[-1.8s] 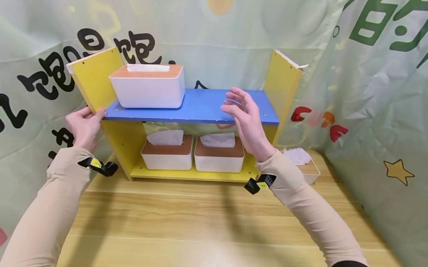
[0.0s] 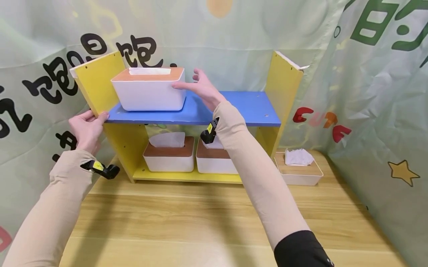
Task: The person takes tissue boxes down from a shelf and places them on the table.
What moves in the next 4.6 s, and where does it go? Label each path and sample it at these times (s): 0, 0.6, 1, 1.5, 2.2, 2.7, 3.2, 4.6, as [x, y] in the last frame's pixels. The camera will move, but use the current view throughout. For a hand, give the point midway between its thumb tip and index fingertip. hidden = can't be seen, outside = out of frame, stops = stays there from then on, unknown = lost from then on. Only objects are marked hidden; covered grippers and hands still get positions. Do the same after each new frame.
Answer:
white tissue box with wooden lid: [149, 89] [149, 89] [150, 89] [149, 89] [149, 90] [149, 90] [149, 90] [158, 88]
right hand: [187, 74] [180, 77] [175, 78] [172, 79] [170, 80] [171, 79] [171, 78] [179, 76]

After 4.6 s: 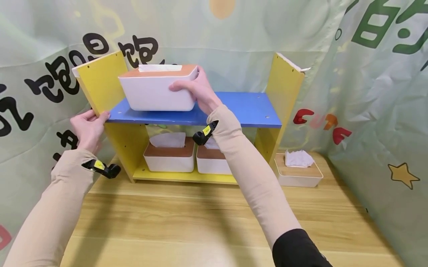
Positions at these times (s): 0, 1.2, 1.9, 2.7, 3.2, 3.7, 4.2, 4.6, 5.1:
white tissue box with wooden lid: [159, 88] [168, 91] [188, 99] [200, 119] [208, 133] [216, 146] [225, 158] [234, 166] [243, 174]
right hand: [181, 77] [196, 79] [217, 89] [232, 110] [241, 124] [246, 138] [253, 150] [261, 160] [270, 170]

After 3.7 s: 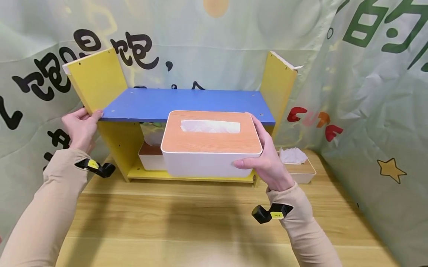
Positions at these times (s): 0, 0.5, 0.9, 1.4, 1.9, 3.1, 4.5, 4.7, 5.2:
white tissue box with wooden lid: [211, 144] [220, 155] [229, 163] [238, 172] [252, 180] [269, 194] [297, 197] [301, 199] [305, 200]
right hand: [241, 135] [248, 147] [255, 157] [264, 167] [276, 177] [291, 189] [321, 192] [325, 192] [331, 196]

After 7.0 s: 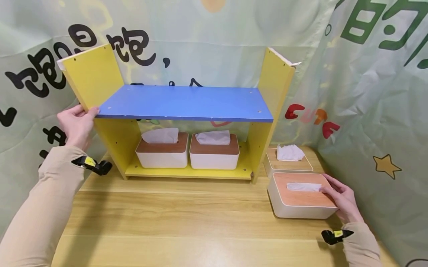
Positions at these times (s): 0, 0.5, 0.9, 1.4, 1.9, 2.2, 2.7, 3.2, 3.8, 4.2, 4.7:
right hand: [325, 180] [326, 179] [326, 179] [326, 179] [326, 179] [326, 179] [326, 179] [326, 179] [326, 179] [328, 178] [342, 171]

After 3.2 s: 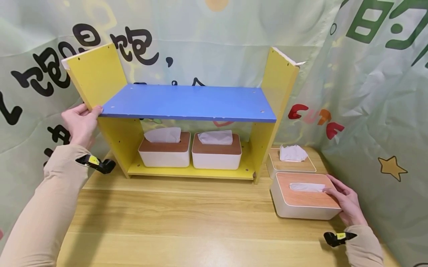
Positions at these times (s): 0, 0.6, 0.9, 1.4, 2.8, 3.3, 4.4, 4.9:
right hand: [330, 180] [329, 180] [332, 180] [346, 173] [331, 157] [305, 153] [256, 157] [249, 158]

